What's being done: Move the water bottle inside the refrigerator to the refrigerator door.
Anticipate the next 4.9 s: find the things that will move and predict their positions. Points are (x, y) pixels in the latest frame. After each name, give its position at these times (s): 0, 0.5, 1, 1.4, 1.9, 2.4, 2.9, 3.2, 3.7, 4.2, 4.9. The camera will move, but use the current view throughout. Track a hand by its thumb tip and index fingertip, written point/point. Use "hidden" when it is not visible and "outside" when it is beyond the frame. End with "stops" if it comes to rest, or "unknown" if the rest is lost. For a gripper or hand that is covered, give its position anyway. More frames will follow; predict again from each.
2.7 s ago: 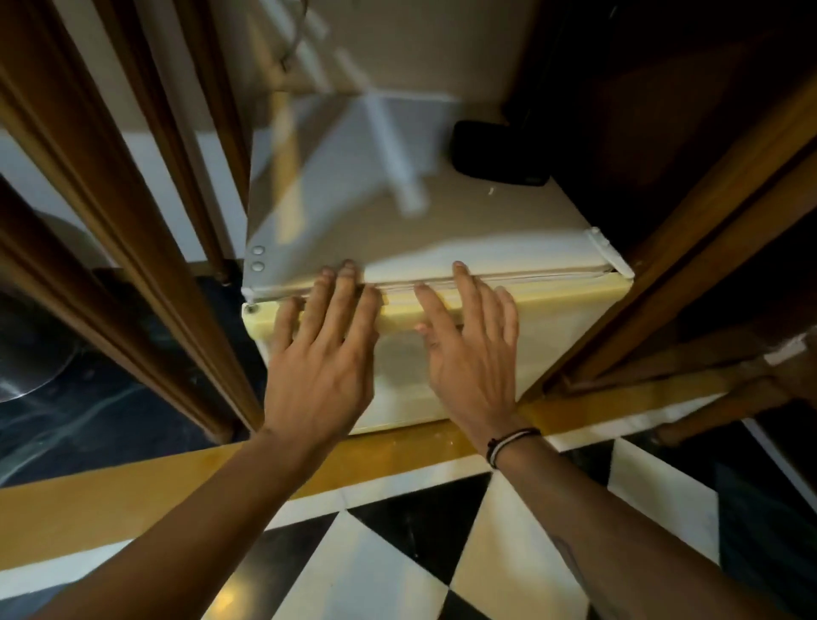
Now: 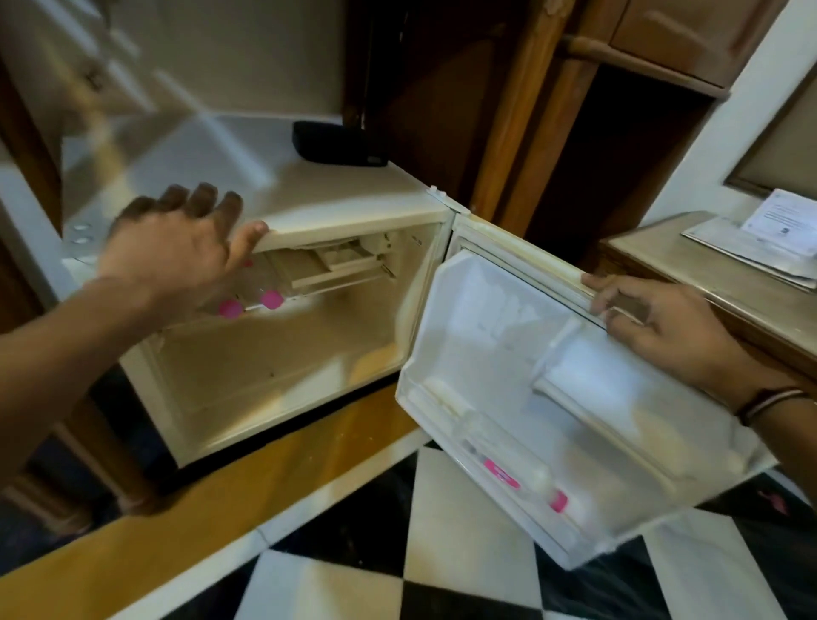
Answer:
white mini refrigerator door: (574, 390) (525, 356) stops
clear water bottle with pink cap: (508, 463) (508, 463) (509, 457) (465, 417) (429, 358) (435, 362) (429, 372) (436, 364) stops
clear water bottle with pink cap: (260, 277) (260, 277) (260, 277) (260, 277) (260, 277) (260, 277) (260, 277) (260, 277) (260, 277) (278, 285) (481, 434)
right hand: (620, 313)/(599, 309) (530, 478)/(507, 433) (549, 502)/(541, 457) (504, 422)/(489, 386) (444, 323)/(444, 321) (445, 332)/(435, 326) (420, 348)/(425, 333) (334, 349)/(336, 323) (256, 304)/(268, 269) (320, 290)/(317, 266) (494, 384)/(474, 375)

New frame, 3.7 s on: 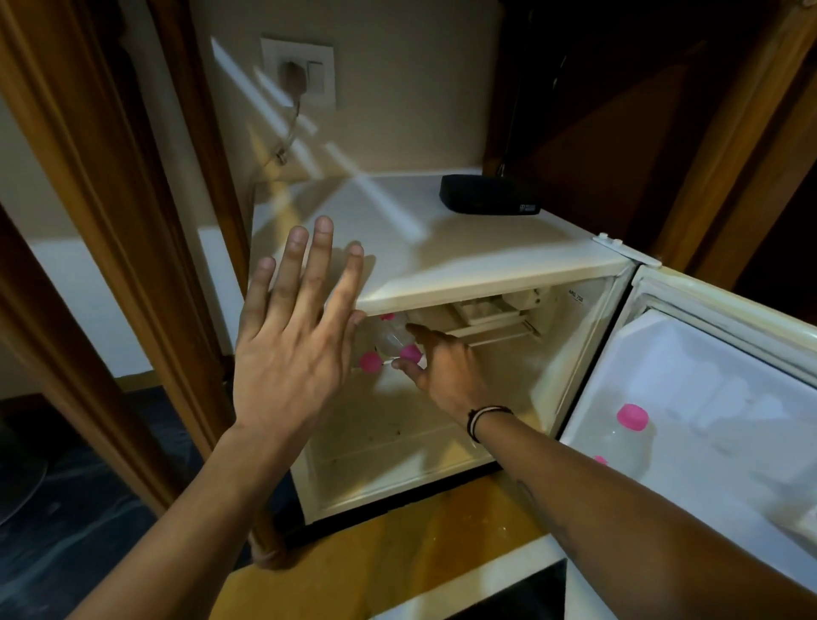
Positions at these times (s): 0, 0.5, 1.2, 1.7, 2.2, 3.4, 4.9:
clear water bottle with pink cap: (397, 334) (431, 346) (751, 616) (682, 515) (673, 508) (649, 500) (649, 500)
clear water bottle with pink cap: (365, 345) (365, 345) (365, 345) (365, 345) (365, 345) (360, 358) (742, 538)
left hand: (351, 307)/(342, 240) (360, 296)/(339, 230) (371, 297)/(339, 231) (366, 291)/(331, 227) (369, 295)/(332, 229) (355, 297)/(330, 228) (405, 300)/(373, 236)
right hand: (396, 359)/(410, 322) (472, 352)/(469, 324) (746, 522)/(704, 499) (713, 454)/(675, 453) (707, 455)/(671, 450) (350, 375)/(343, 322) (733, 445)/(709, 421)

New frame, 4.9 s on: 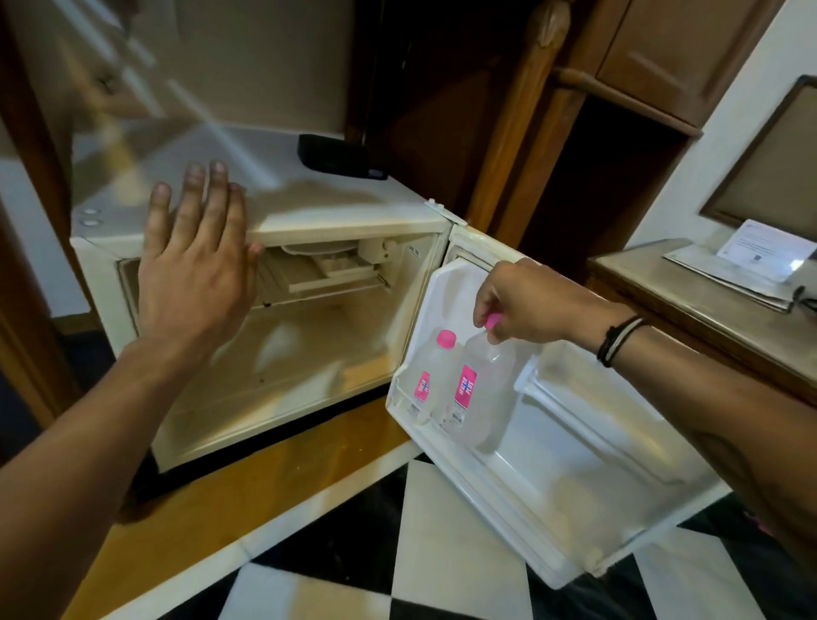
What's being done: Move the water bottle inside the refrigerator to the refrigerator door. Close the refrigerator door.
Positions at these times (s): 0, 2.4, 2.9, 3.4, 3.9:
white mini refrigerator door: (562, 403) (533, 391) (430, 378) (309, 369) (295, 342)
clear water bottle with pink cap: (481, 387) (440, 426) hidden hidden hidden
left hand: (251, 234)/(218, 174) (225, 226)/(201, 190) (205, 241)/(188, 196) (203, 212)/(200, 202) (243, 233)/(195, 217)
right hand: (489, 339)/(478, 326) (614, 313)/(578, 300) (414, 283)/(402, 214) (322, 251)/(319, 204) (296, 206)/(297, 212)

